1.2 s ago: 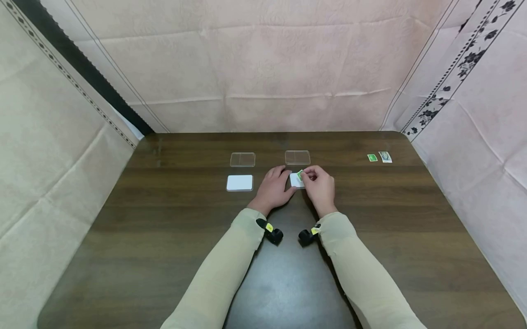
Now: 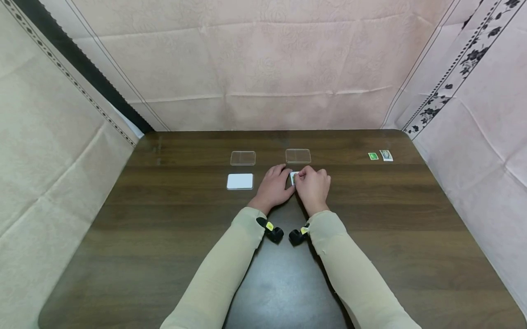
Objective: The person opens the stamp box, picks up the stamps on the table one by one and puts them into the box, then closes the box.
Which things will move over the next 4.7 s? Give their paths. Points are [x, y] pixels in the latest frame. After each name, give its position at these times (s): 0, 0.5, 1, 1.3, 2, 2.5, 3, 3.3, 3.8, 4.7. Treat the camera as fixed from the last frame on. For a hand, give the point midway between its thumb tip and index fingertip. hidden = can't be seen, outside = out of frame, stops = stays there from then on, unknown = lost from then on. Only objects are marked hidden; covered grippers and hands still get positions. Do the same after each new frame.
right hand: [296, 175] [297, 176] [297, 176] [300, 173] [332, 165] [380, 160] [388, 156] [388, 155] [390, 156] [397, 155]

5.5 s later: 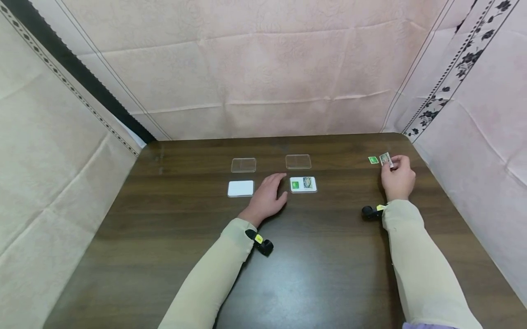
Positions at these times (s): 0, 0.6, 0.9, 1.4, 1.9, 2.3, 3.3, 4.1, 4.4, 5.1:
large white-bordered picture stamp: [386, 160] [382, 162] [381, 163] [375, 164] [362, 165] [346, 166] [311, 167] [285, 167] [273, 171] [252, 181]
left hand: [285, 183] [262, 183] [241, 182] [235, 186] stops
right hand: [390, 160] [385, 163] [384, 164] [379, 164] [366, 166] [350, 167] [314, 168] [285, 171] [274, 175] [253, 185]

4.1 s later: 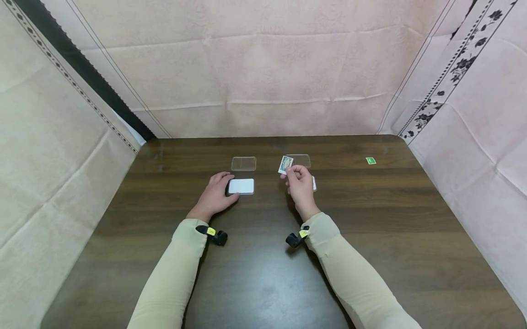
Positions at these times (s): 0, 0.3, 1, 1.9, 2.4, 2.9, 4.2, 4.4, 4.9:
large white-bordered picture stamp: [286, 165] [274, 170] [252, 179] [248, 182] stops
right hand: [286, 170] [275, 174] [254, 183] [250, 187] [250, 187] [249, 186] [252, 183] [260, 178] [307, 162]

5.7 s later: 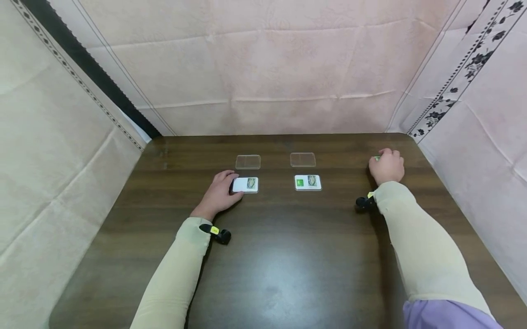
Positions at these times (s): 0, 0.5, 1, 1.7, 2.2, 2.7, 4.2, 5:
small green stamp: [377, 158] [377, 159] [378, 157] [378, 159] [378, 159] [374, 158] [331, 165] [297, 170]
right hand: [376, 156] [380, 162] [379, 159] [378, 156] [376, 156] [371, 157] [328, 164] [294, 169]

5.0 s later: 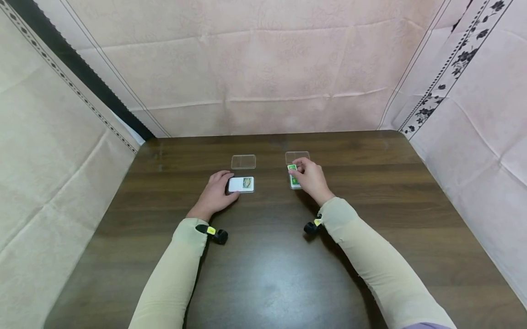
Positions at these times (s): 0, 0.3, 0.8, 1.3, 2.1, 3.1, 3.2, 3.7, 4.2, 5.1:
small green stamp: [292, 168] [282, 170] [268, 171] [256, 175] [236, 182] stops
right hand: [289, 167] [279, 169] [265, 170] [255, 173] [235, 177] [232, 178] [231, 178] [243, 167] [253, 165] [253, 173]

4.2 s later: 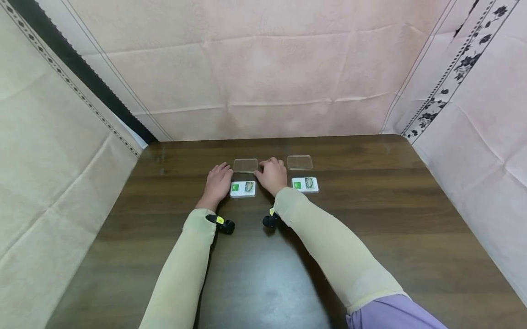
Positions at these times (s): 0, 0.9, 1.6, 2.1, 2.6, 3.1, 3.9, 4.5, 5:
clear plastic box lid: [245, 165] [246, 173] [243, 184] stops
left hand: [229, 168] [230, 174] [228, 186] [229, 188] [228, 189] [230, 191] [231, 191] [270, 170] [287, 168]
right hand: [255, 168] [255, 177] [251, 190] [252, 191] [252, 193] [253, 194] [254, 192] [295, 160] [310, 164]

